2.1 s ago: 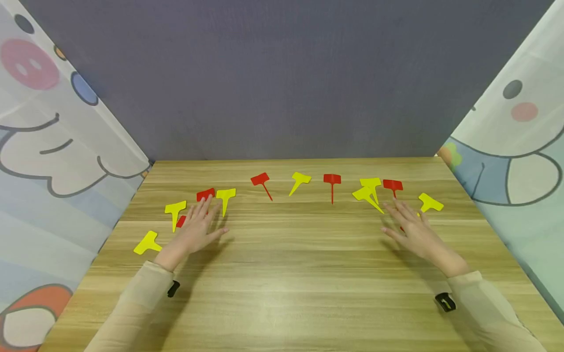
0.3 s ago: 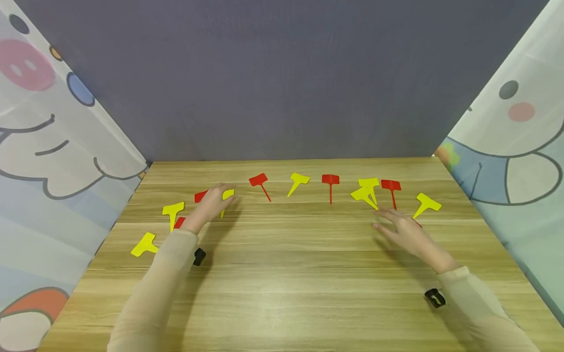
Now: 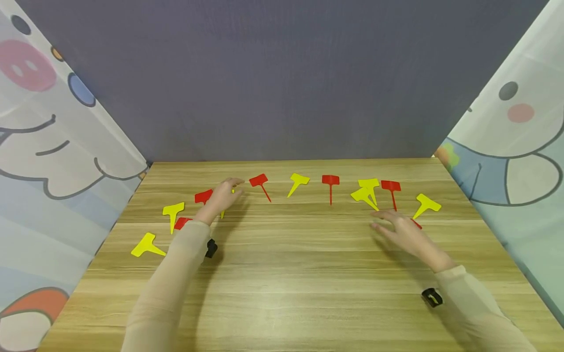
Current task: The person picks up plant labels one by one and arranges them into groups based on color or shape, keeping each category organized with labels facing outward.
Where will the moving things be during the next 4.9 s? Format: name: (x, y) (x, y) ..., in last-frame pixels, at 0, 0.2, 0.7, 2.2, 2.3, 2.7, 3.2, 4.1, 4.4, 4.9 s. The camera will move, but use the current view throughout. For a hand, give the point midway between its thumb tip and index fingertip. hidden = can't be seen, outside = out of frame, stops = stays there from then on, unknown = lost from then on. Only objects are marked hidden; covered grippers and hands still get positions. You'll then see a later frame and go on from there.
red T-shaped plant label: (259, 182) (259, 182) (259, 182) hidden (261, 183) (261, 183) (260, 183) (261, 191) (262, 198) (267, 205)
left hand: (241, 186) (246, 183) (256, 180) unknown
right hand: (376, 222) (375, 223) (371, 223) (358, 215) (358, 215) (358, 216) (359, 216) (356, 212) (354, 210) (351, 210)

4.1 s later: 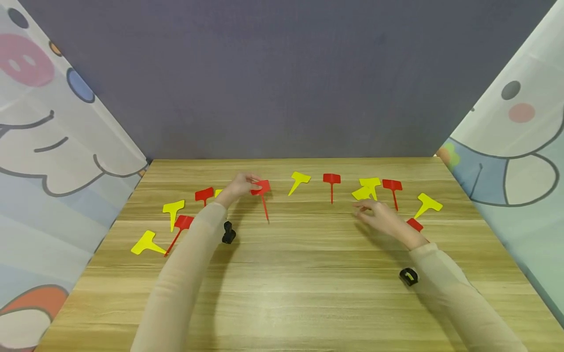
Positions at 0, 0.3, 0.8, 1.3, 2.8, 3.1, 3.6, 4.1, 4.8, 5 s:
red T-shaped plant label: (262, 190) (263, 196) (268, 203) (274, 208) (279, 207) stops
left hand: (259, 185) (261, 192) (267, 200) (273, 204) (280, 205) (279, 205) (278, 197) (278, 211) unknown
right hand: (357, 211) (355, 209) (352, 209) (351, 210) (350, 210) (350, 211) (352, 205) (352, 195) (344, 186) (340, 183)

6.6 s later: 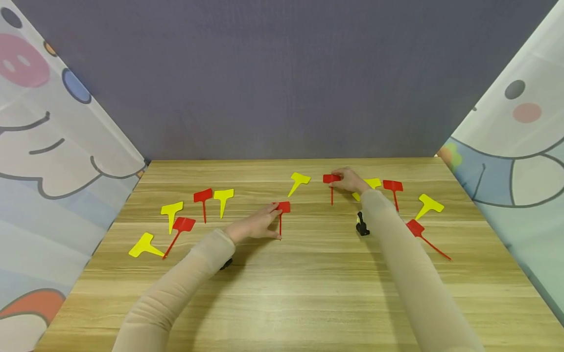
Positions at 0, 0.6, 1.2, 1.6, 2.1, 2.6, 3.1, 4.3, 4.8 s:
red T-shaped plant label: (332, 181) (333, 181) (334, 180) (333, 184) (324, 191) (314, 199) (307, 203) (301, 208) (300, 209)
right hand: (332, 178) (332, 180) (334, 177) (334, 176) (325, 185) (314, 193) (307, 198) (299, 203) (297, 206)

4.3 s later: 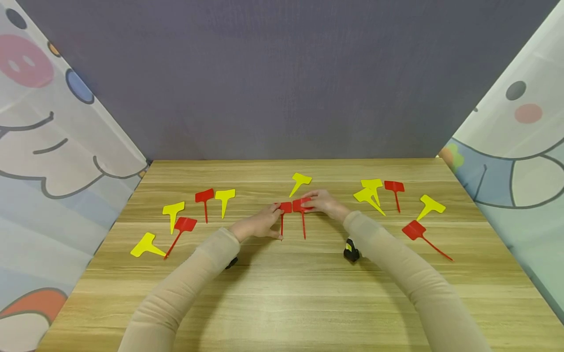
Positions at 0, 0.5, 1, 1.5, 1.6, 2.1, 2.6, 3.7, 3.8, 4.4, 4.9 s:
right hand: (301, 203) (298, 206) (300, 206) (300, 207) (300, 206) (302, 203) (309, 204) (344, 212) (347, 212) (376, 210) (399, 211)

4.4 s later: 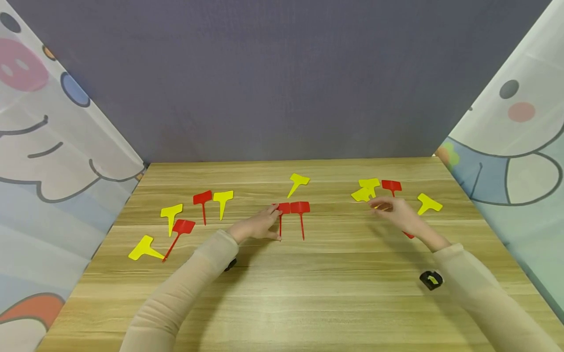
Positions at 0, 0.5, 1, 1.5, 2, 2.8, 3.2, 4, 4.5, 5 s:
right hand: (374, 210) (396, 210) (412, 214) (422, 222) (420, 227) (416, 232) (414, 232) (413, 232) (414, 231) (415, 225)

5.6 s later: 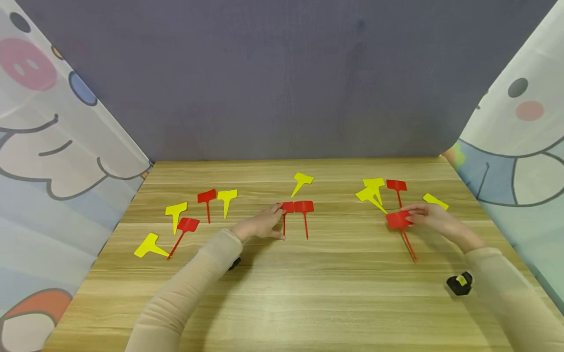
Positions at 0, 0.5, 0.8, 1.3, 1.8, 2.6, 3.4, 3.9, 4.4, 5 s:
red T-shaped plant label: (400, 223) (379, 218) (367, 213) (350, 209) (336, 206) (326, 207) stops
right hand: (411, 216) (388, 210) (377, 206) (359, 202) (343, 200) (334, 200) (329, 202) stops

